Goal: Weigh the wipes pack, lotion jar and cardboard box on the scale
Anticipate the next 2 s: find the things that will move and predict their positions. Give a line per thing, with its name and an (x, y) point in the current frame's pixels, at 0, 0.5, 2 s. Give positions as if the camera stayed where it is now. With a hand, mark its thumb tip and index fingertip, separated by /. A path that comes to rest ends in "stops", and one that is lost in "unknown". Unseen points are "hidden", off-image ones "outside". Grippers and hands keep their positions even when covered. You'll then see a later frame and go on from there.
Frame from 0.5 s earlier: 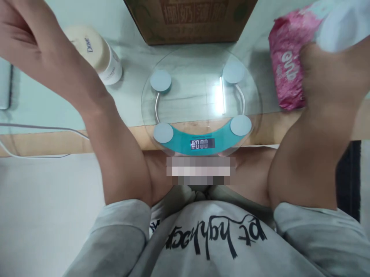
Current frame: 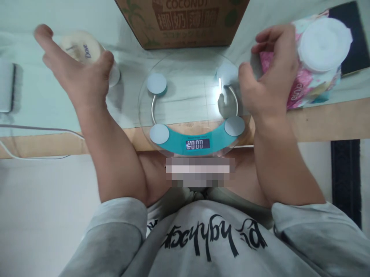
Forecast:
cream Dove lotion jar: (87, 55) hidden (200, 96)

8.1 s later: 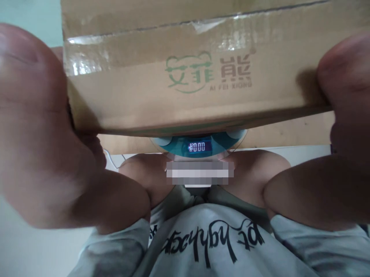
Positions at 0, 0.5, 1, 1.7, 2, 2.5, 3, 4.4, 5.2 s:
pink wipes pack with white lid: hidden (315, 60) (315, 60) (297, 67) (302, 63) (202, 102) (201, 108) (201, 108) hidden
brown coconut cardboard box: hidden (193, 11) (191, 3) (186, 23) stops

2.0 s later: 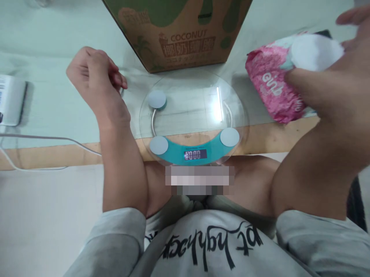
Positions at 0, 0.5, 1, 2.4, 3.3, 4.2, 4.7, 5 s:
pink wipes pack with white lid: (292, 77) (197, 117) (197, 119) (197, 119) hidden (265, 81) stops
cream Dove lotion jar: (83, 76) (83, 76) (83, 76) (83, 76) (83, 76) (91, 72) (196, 112) (198, 114)
left hand: (97, 56)/(106, 72) (88, 67)/(105, 80) (112, 74)/(112, 88) (114, 80)/(105, 96) unknown
right hand: (290, 88)/(332, 24) (202, 127)/(167, 99) (228, 111)/(216, 85) unknown

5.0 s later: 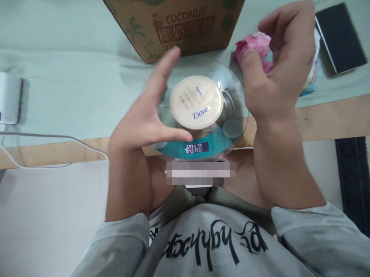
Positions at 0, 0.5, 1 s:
left hand: (181, 128)/(171, 55) (129, 62)/(112, 70) (147, 92)/(153, 71)
right hand: (250, 53)/(253, 41) (257, 46)/(256, 48) (254, 50)/(254, 50)

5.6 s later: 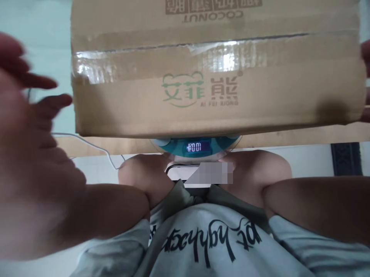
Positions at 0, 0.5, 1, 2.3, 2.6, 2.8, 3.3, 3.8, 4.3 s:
pink wipes pack with white lid: hidden (282, 93) (282, 93) (280, 68) (239, 85) (206, 100) (202, 109) stops
brown coconut cardboard box: (215, 68) (209, 54) (186, 1) (184, 28) stops

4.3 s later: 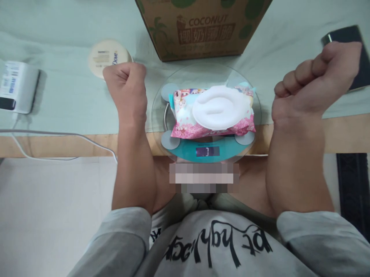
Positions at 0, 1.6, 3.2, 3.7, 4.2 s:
cream Dove lotion jar: (109, 58) (109, 58) (109, 59) (211, 102) (213, 108)
left hand: (137, 75)/(127, 90) (126, 55)/(111, 87) (119, 64)/(72, 39) (212, 151)/(214, 69) (148, 64)/(138, 79)
right hand: (320, 59)/(328, 74) (298, 42)/(294, 80) (280, 68)/(303, 36) (261, 78)/(274, 49) (295, 47)/(300, 66)

